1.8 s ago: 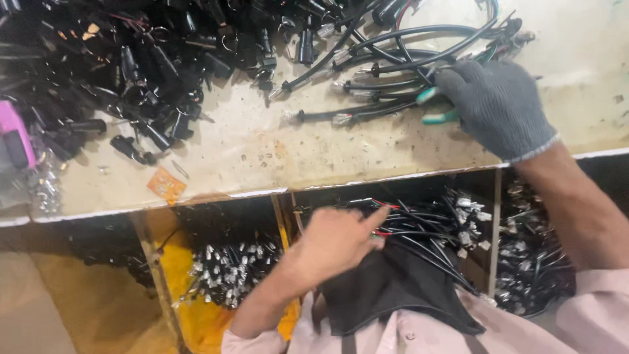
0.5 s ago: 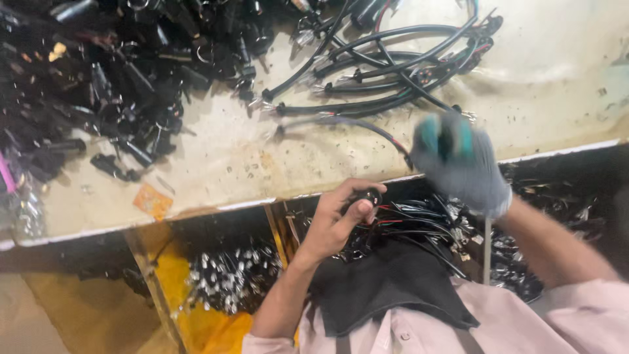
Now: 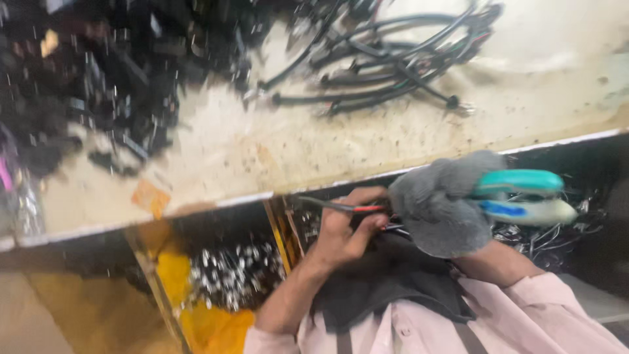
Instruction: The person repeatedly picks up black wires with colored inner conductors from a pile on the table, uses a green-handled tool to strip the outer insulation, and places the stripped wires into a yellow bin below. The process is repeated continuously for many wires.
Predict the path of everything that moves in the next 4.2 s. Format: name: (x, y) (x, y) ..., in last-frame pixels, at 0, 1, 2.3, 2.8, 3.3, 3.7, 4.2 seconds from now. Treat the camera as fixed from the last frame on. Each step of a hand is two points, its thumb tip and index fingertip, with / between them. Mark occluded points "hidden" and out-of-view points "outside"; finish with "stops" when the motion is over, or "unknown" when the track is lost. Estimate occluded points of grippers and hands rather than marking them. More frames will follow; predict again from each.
green-handled pliers: (506, 195) (524, 151) (416, 149) (423, 137) (407, 190) (499, 162) (319, 150)
black sleeved cable: (334, 206) (396, 261) hidden hidden hidden hidden hidden
black sleeved cable: hidden hidden (341, 134) (384, 114) (329, 136) (323, 141) (294, 119)
black key switch barrel: (371, 211) (380, 234) hidden hidden hidden hidden hidden
black key switch barrel: hidden hidden hidden (336, 92) (370, 197) (367, 197) (359, 183)
left hand: (387, 216)/(385, 193) (381, 247)/(380, 216) outside (370, 116)/(354, 79) (389, 197)/(386, 172) (382, 204)/(379, 176) (382, 199)/(364, 152)
right hand: (423, 199)/(427, 202) (419, 194)/(429, 184) (422, 145)/(424, 124) (428, 130)/(434, 117) (396, 182)/(396, 175) (434, 171)/(441, 177) (339, 143)/(316, 131)

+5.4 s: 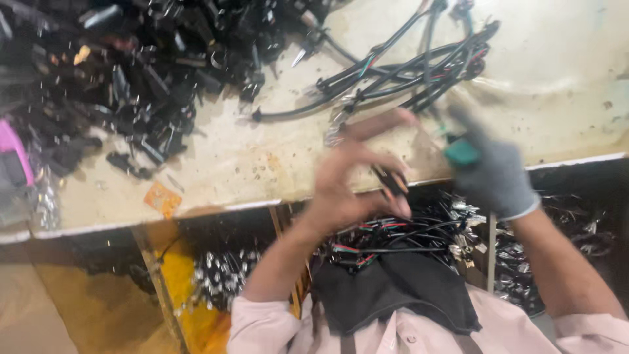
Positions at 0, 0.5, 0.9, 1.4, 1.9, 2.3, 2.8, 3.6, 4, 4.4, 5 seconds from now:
green-handled pliers: (459, 150) (424, 253) (459, 202) (382, 68) (423, 161) (453, 188) (429, 200) outside (402, 160) (404, 163) (409, 162)
black sleeved cable: (378, 123) (347, 152) (340, 152) hidden hidden hidden hidden hidden hidden hidden hidden
black sleeved cable: (300, 110) (300, 110) (300, 110) (300, 110) (355, 151) (367, 132) (360, 136) (441, 242) hidden hidden hidden
bunch of black cables: hidden hidden hidden hidden hidden hidden hidden outside (384, 58) (407, 84) (415, 82)
black key switch barrel: (389, 182) (374, 210) (376, 210) hidden hidden hidden hidden hidden hidden hidden hidden
black key switch barrel: hidden hidden hidden hidden (308, 24) (383, 200) (379, 207) (368, 248) stops
black key switch barrel: hidden hidden hidden hidden hidden hidden hidden hidden hidden (290, 103) (276, 117)
left hand: (406, 197)/(397, 161) (385, 214)/(390, 188) (389, 217)/(389, 195) (359, 239)/(385, 203) (292, 14)/(299, 3) (387, 204)/(399, 193) (386, 206)/(387, 194) (369, 235)/(370, 201) (290, 4)/outside (279, 93)/(276, 86) (285, 122)/(268, 98)
right hand: (445, 150)/(450, 119) (406, 222)/(397, 210) (411, 196)/(418, 187) (388, 61)/(388, 50) (431, 162)/(434, 152) (431, 166)/(423, 160) (409, 198)/(402, 197) (383, 11)/outside (407, 138)/(408, 138) (418, 145)/(410, 135) (416, 140)/(411, 135)

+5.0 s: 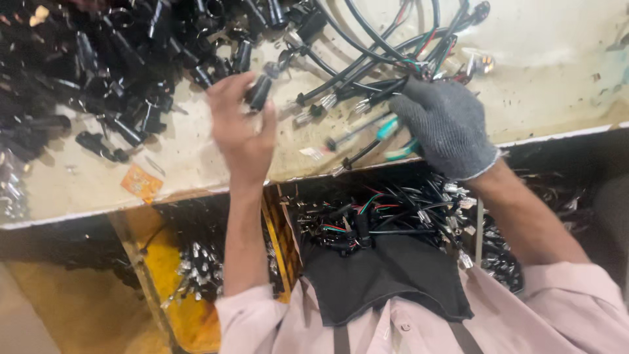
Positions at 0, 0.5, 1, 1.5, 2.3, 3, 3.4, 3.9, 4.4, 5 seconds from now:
green-handled pliers: (397, 140) (434, 140) (402, 175) (384, 228) (441, 67) (442, 130) (421, 168) (549, 124) (401, 92) (387, 148)
black sleeved cable: (364, 126) (347, 114) (340, 137) (361, 158) (402, 240) hidden hidden hidden hidden hidden
black sleeved cable: hidden (382, 125) (382, 125) (382, 125) (382, 125) (370, 134) (316, 147) (327, 166) (402, 220) hidden
black sleeved cable: hidden hidden hidden hidden hidden hidden hidden hidden (356, 37) (376, 54)
black key switch barrel: (259, 91) (309, 205) (335, 166) (352, 187) hidden hidden hidden hidden hidden hidden
black key switch barrel: hidden hidden hidden hidden hidden (344, 166) (370, 188) (383, 209) hidden hidden
left hand: (269, 97)/(250, 70) (306, 194)/(319, 195) (347, 165)/(347, 143) (365, 186)/(369, 171) (352, 219)/(359, 182) (358, 175)/(356, 152) (383, 194)/(377, 173) (395, 222)/(396, 197) (357, 231)/(367, 185) (333, 177)/(322, 148)
right hand: (404, 117)/(399, 111) (422, 138)/(418, 111) (416, 150)/(411, 142) (391, 194)/(381, 186) (458, 66)/(456, 56) (418, 148)/(421, 121) (395, 171)/(397, 164) (480, 164)/(479, 170) (412, 103)/(409, 89) (391, 137)/(391, 118)

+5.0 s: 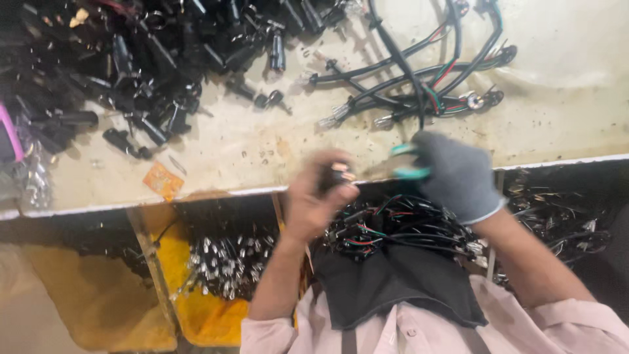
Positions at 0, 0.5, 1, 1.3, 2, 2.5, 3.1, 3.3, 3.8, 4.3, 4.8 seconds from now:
green-handled pliers: (409, 162) (442, 167) (521, 149) (418, 99) (480, 157) (571, 224) (412, 174) (414, 166) (422, 249) (499, 146) (451, 104)
black sleeved cable: (405, 69) (395, 114) (402, 136) (429, 206) hidden hidden hidden hidden hidden hidden hidden
black sleeved cable: hidden (394, 54) (394, 54) (385, 48) (422, 90) (336, 161) hidden hidden hidden hidden hidden
black sleeved cable: hidden hidden hidden hidden hidden hidden (434, 52) (424, 67) (384, 133) (400, 156) (427, 206)
black key switch barrel: (336, 176) (387, 203) (393, 225) (374, 223) hidden hidden hidden hidden hidden hidden hidden
black key switch barrel: hidden hidden hidden hidden (377, 201) (390, 221) hidden hidden hidden hidden hidden
black key switch barrel: hidden hidden hidden hidden (272, 62) (272, 62) (270, 69) (270, 71) (380, 210) (391, 238) hidden
left hand: (352, 188)/(344, 159) (399, 217)/(393, 181) (411, 243)/(411, 201) (358, 265)/(378, 240) (377, 206)/(390, 184) (394, 222)/(401, 199) (301, 78)/(264, 54) (285, 82)/(270, 67) (399, 219)/(400, 192) (404, 257)/(398, 219) (350, 213)/(369, 178)
right hand: (413, 151)/(415, 132) (405, 197)/(407, 184) (482, 174)/(475, 168) (425, 103)/(438, 93) (432, 159)/(434, 139) (499, 209)/(488, 222) (417, 144)/(417, 137) (415, 169)/(421, 158) (417, 218)/(418, 213) (471, 195)/(466, 189) (463, 120)/(464, 89)

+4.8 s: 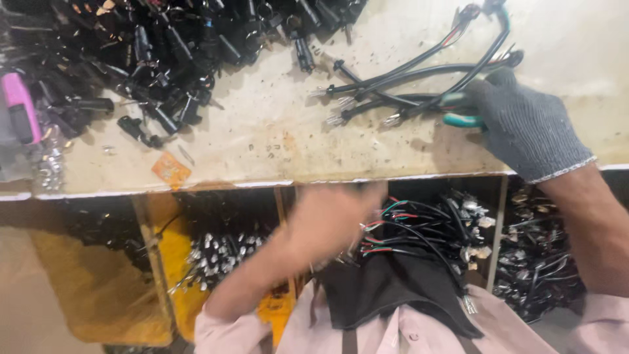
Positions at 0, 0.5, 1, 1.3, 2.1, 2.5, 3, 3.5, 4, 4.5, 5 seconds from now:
green-handled pliers: (462, 110) (426, 161) (423, 261) (449, 242) (500, 141) (562, 165) (491, 140) (507, 141) (585, 201) (445, 58) (436, 151)
black sleeved cable: (383, 96) (414, 115) (350, 152) (351, 148) (361, 171) (372, 172) (448, 252) (448, 252) hidden hidden hidden
black sleeved cable: (442, 102) (442, 102) (442, 102) (442, 102) (442, 102) (442, 102) (433, 89) (424, 98) (363, 152) (424, 264) hidden
black sleeved cable: (408, 64) (408, 64) (408, 64) (408, 64) (408, 64) (408, 64) (408, 64) (408, 64) (408, 64) (391, 62) (384, 109)
black key switch barrel: (304, 54) (353, 152) (386, 206) (387, 220) (402, 229) (413, 217) hidden hidden hidden hidden hidden
black key switch barrel: hidden hidden hidden hidden hidden hidden hidden (401, 192) (399, 215) hidden hidden
left hand: (354, 215)/(375, 181) (345, 150)/(359, 128) (392, 218)/(404, 199) (385, 194)/(396, 202) (399, 209)/(407, 203) (428, 211)/(432, 190) (298, 17)/outside (408, 206)/(420, 183) (408, 226)/(410, 199) (366, 229)/(382, 195) (347, 52)/(353, 25)
right hand: (473, 127)/(475, 95) (439, 167)/(444, 147) (411, 232)/(405, 222) (401, 228)/(408, 227) (465, 176)/(464, 171) (472, 170)/(478, 162) (480, 138)/(500, 129) (465, 156)/(473, 157) (482, 204)/(489, 194) (458, 41)/(470, 36) (447, 152)/(448, 141)

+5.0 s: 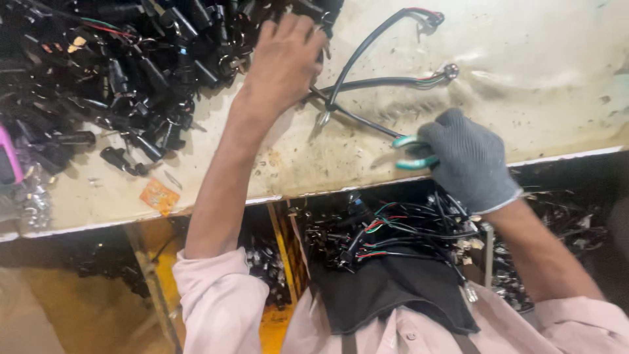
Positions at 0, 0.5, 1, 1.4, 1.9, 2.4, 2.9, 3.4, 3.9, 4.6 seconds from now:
green-handled pliers: (415, 152) (467, 158) (533, 205) (382, 43) (480, 89) (464, 119) (409, 214) (433, 174) (536, 178) (440, 110)
black sleeved cable: (359, 118) (373, 114) (348, 153) (418, 196) hidden hidden hidden hidden hidden hidden
black sleeved cable: (362, 47) (362, 47) (362, 47) (372, 71) (422, 127) (410, 120) (317, 180) (327, 162) (334, 181) (413, 227)
black sleeved cable: (383, 82) (383, 82) (383, 82) (383, 82) (383, 82) (383, 82) (383, 82) (383, 82) (383, 82) (374, 52)
black key switch barrel: hidden (380, 197) (375, 219) hidden hidden hidden hidden hidden hidden hidden
black key switch barrel: hidden hidden hidden hidden hidden (351, 172) (365, 208) (377, 207) (384, 225) hidden
left hand: (320, 65)/(322, 39) (387, 205)/(393, 186) (388, 223)/(381, 203) (420, 287)/(444, 247) (316, 30)/outside (372, 183)/(353, 146) (387, 212)/(390, 182) (393, 213)/(396, 192) (402, 235)/(398, 211) (163, 67)/(135, 70)
right hand: (426, 152)/(425, 142) (422, 165)/(425, 160) (447, 190)/(443, 192) (375, 43)/(401, 39) (465, 81)/(480, 88) (464, 113)/(480, 119) (402, 209)/(394, 191) (399, 202)/(391, 191) (456, 199)/(453, 198) (435, 97)/(451, 102)

